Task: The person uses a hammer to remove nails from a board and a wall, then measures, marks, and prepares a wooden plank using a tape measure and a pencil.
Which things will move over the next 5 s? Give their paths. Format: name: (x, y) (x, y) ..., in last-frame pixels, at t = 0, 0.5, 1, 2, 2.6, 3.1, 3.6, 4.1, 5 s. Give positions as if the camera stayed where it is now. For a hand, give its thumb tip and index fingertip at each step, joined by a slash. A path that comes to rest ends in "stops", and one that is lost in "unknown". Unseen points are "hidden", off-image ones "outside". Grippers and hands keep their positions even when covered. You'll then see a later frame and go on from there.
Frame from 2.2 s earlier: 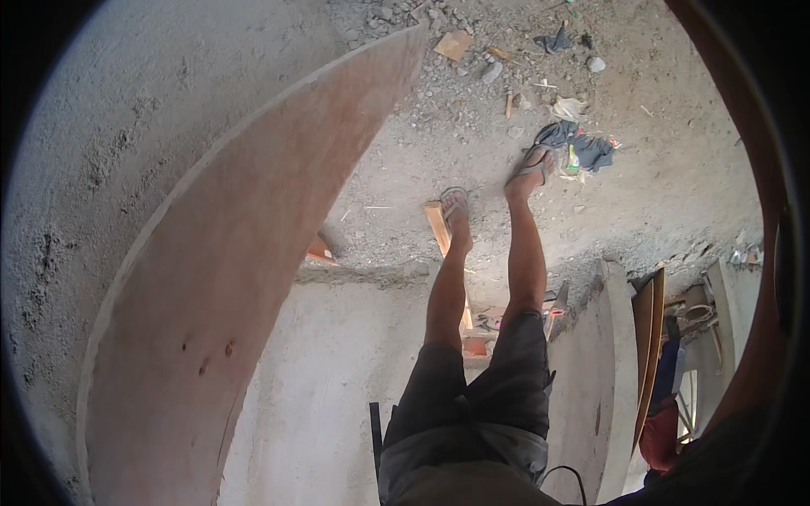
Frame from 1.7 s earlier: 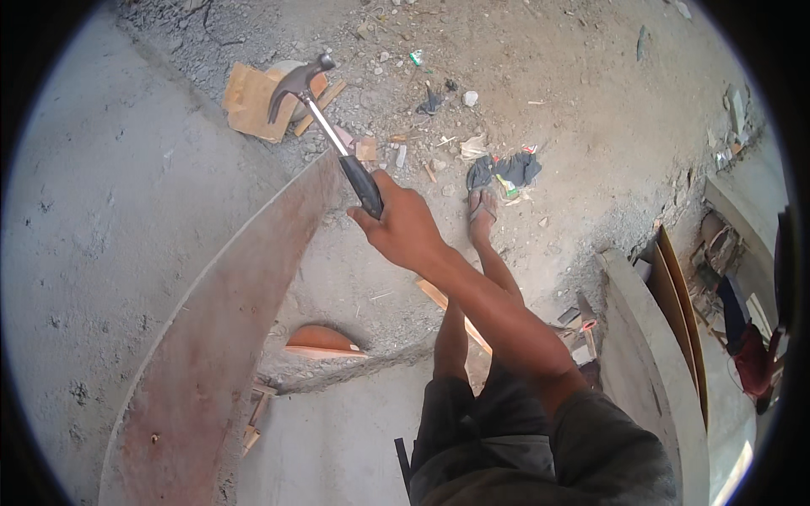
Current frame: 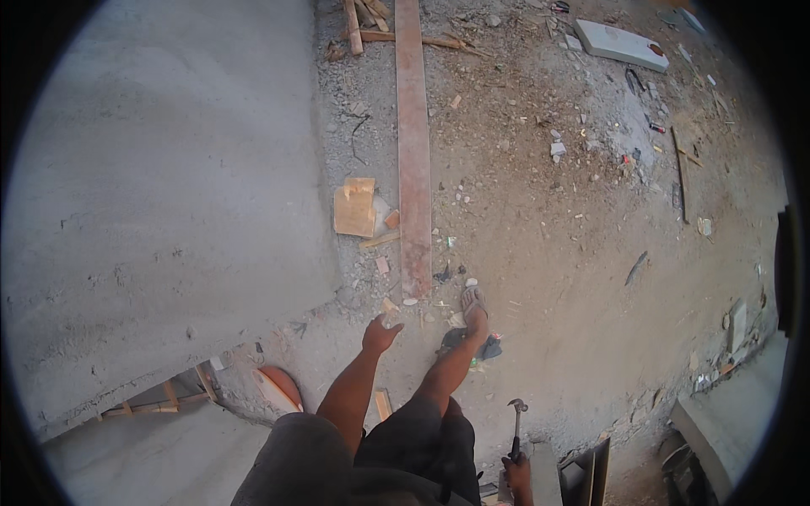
claw hammer with black grip: (516, 436) (531, 445) (524, 408) (701, 441) (682, 358) (747, 305) (753, 267) (769, 212) (655, 268)
long reddish plywood board: (413, 139) (422, 187) (427, 191) (419, 103) (405, 140) (387, 96) (400, 96) (380, 98) (379, 100)
left hand: (404, 329)/(384, 317) (442, 284)/(406, 272) (431, 313)/(425, 291) outside/(582, 439) outside/(546, 495) outside/(526, 482) outside/(563, 494) (281, 488)/(522, 471) outside/(539, 489)
right hand: (504, 459)/(511, 459) (520, 458)/(523, 461) (516, 427)/(517, 437) (648, 492)/(649, 496) (634, 445)/(663, 435) (679, 404)/(693, 396) (702, 370)/(714, 362) (749, 307)/(748, 272) (668, 328)/(635, 270)

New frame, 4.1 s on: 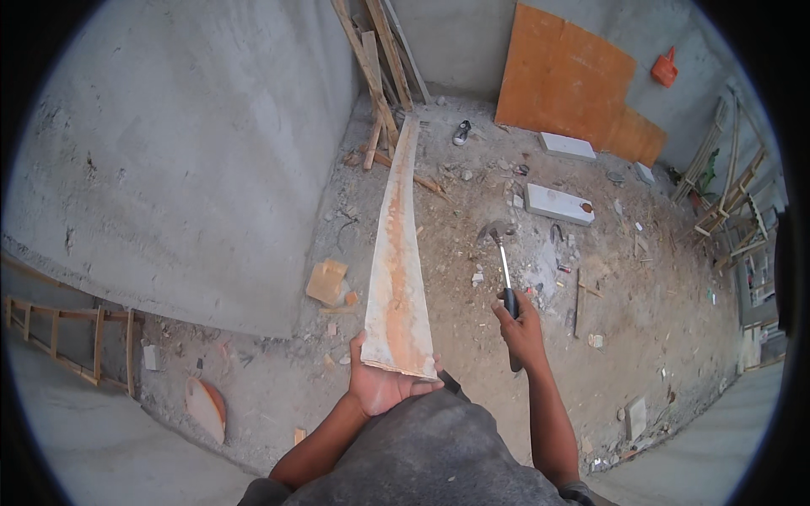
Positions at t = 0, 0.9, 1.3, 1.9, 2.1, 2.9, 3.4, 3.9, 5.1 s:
claw hammer with black grip: (506, 282) (468, 304) (480, 288) (447, 299) (449, 303) (501, 315) (574, 260) (523, 303) (469, 459)
long reddish plywood board: (396, 240) (394, 242) (392, 240) (389, 237) (387, 236) (416, 239) (482, 223) (508, 225) (493, 400)
left hand: (357, 328)/(422, 328) (364, 327)/(427, 334) (358, 326)/(423, 331) (361, 325)/(421, 330) (357, 323)/(419, 326) (388, 296)/(451, 301) (451, 286)/(431, 242) (497, 267)/(497, 247) (468, 379)/(480, 371)
right hand: (495, 306)/(502, 301) (472, 320)/(464, 308) (477, 316)/(477, 297) (466, 324)/(460, 298) (460, 336)/(457, 310) (466, 355)/(482, 335) (525, 295)/(547, 286) (497, 281)/(501, 271) (468, 449)/(466, 443)

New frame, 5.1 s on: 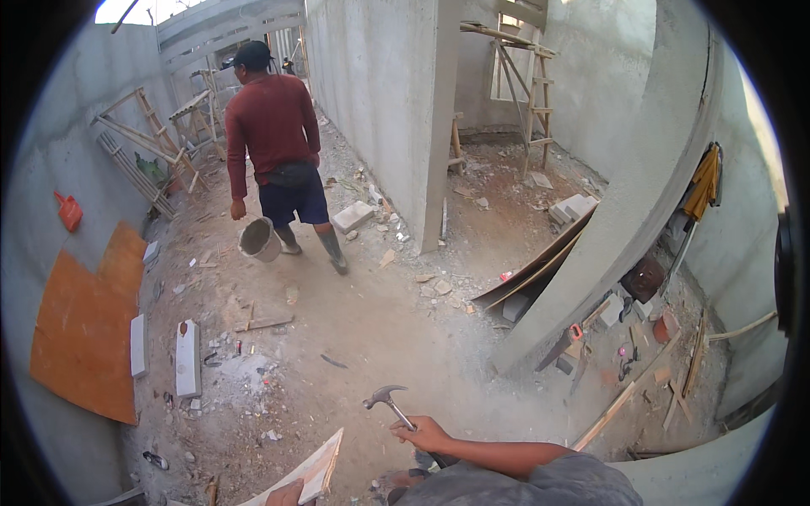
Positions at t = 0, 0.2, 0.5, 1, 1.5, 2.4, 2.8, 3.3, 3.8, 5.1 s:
claw hammer with black grip: (405, 420) (440, 418) (526, 413) (604, 437) (614, 455) hidden hidden hidden (648, 353) (623, 375)
long reddish plywood board: (301, 481) (421, 451) (577, 419) (690, 362) (652, 336) hidden hidden (726, 321) (726, 321) (639, 371)
left hand: (311, 485)/(298, 480) (385, 468)/(372, 460) (440, 428)/(419, 433) (554, 375)/(541, 387) (566, 366)/(555, 366) (645, 309)/(639, 309) (653, 299)/(649, 299) (664, 295)/(660, 295) (672, 275)/(669, 276) (635, 349)/(635, 354)
right hand: (394, 429)/(392, 430) (429, 427)/(426, 428) (520, 423)/(517, 422) (593, 444)/(591, 450) (604, 464)/(605, 469) (646, 403)/(643, 410) (646, 383)/(643, 390) (630, 343)/(626, 351) (643, 347)/(638, 352) (619, 371)/(618, 374)

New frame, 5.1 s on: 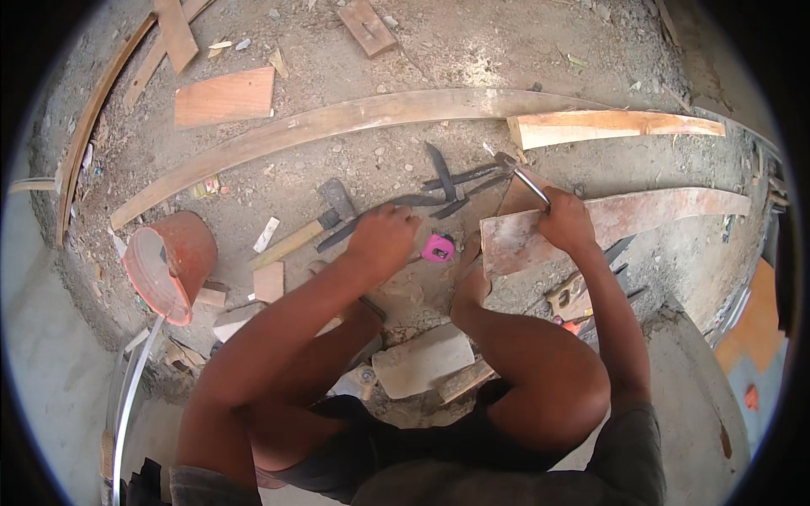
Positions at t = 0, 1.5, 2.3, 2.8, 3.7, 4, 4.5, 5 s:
claw hammer with black grip: (532, 186) (528, 195) (527, 205) (564, 221) (602, 263) stops
long reddish plywood board: (614, 216) (637, 217) (637, 217) (637, 217) (636, 227) (632, 220) (627, 212) (552, 156)
light orange timber batten: (620, 124) (620, 124) (620, 124) (630, 91) (534, 122) (523, 114) (524, 129) (555, 120)
long grey-brown wooden beam: (367, 114) (361, 106) (354, 1) (313, 21) stops
dark metal crowbar: (383, 207) (265, 30) stops
left hand: (413, 249)/(411, 229) (490, 152)/(492, 91) (430, 20)/outside (497, 80)/(505, 49) (310, 189)/(312, 177) (307, 173)/(296, 149) (316, 192)/(305, 158) (341, 197)/(333, 158)
right hand: (549, 212)/(549, 204) (533, 211)/(536, 198) (535, 224)/(537, 213) (564, 241)/(568, 236) (553, 257)/(562, 238) (541, 249)/(562, 236) (575, 233)/(576, 233) (477, 198)/(475, 197)

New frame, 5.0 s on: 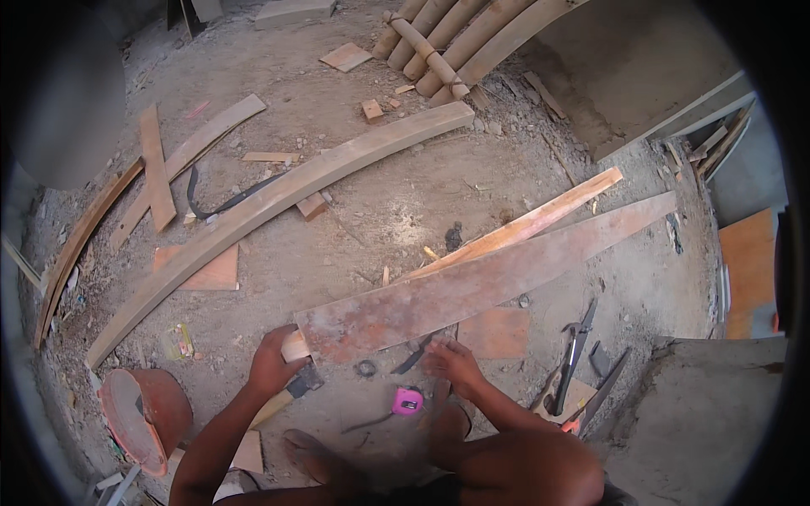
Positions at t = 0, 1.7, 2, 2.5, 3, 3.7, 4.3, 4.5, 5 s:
long reddish plywood board: (487, 281) (503, 311) (504, 314) (491, 322) (492, 323) (478, 330) (483, 342) (473, 343) (485, 285)
light orange timber batten: (481, 248) (462, 264) (465, 259) (460, 257) (454, 257) (437, 267) (442, 275) (437, 275) (483, 249)
left hand: (306, 365)/(294, 328) (312, 365)/(308, 329) (304, 361)/(304, 326) (296, 354)/(293, 316) (278, 340)/(291, 335) (284, 334)/(295, 352) (293, 356)/(286, 321) (290, 351)/(278, 316) (286, 334)/(280, 313)
right hand: (432, 344)/(431, 345) (498, 338)/(496, 341) (491, 344)/(491, 348) (474, 354)/(477, 360) (474, 355)/(477, 362) (480, 355)/(481, 359) (489, 364)/(486, 355) (486, 362)/(485, 350) (491, 311)/(492, 303)

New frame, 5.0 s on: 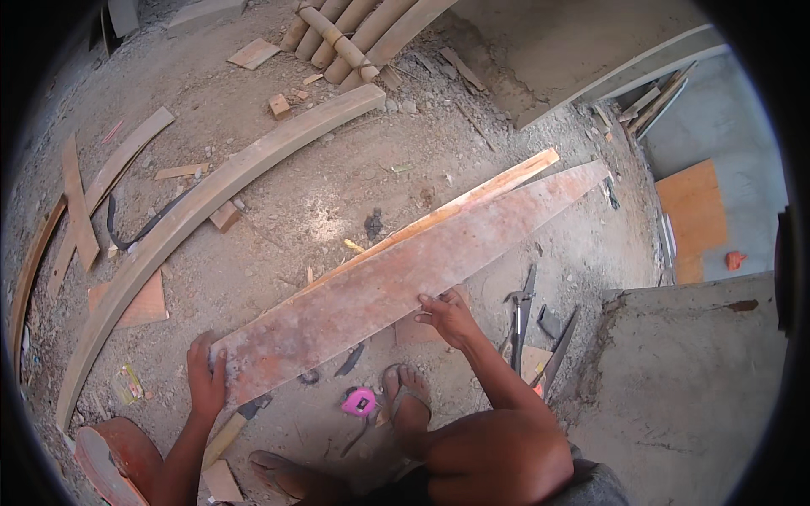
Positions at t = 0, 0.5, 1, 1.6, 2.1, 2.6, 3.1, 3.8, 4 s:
long reddish plywood board: (411, 272) (417, 266) (385, 266) (376, 284) (372, 288) (354, 298) (353, 297) (372, 280) (371, 277)
light orange timber batten: (402, 235) (411, 234) (351, 251) (337, 270) (339, 272) (325, 280) hidden hidden hidden
left hand: (222, 357)/(213, 336) (239, 356)/(228, 333) (236, 364)/(225, 345) (233, 372)/(227, 367) (231, 374)/(225, 367) (235, 360)/(230, 357) (240, 351)/(235, 347) (135, 448)/(137, 448) (140, 447)/(141, 445)
right hand: (423, 297)/(423, 288) (425, 281)/(426, 290) (425, 263)/(430, 271) (432, 262)/(431, 258) (426, 268)/(425, 264) (389, 291)/(399, 279) (338, 335)/(293, 294) (351, 324)/(309, 285) (347, 330)/(311, 283)

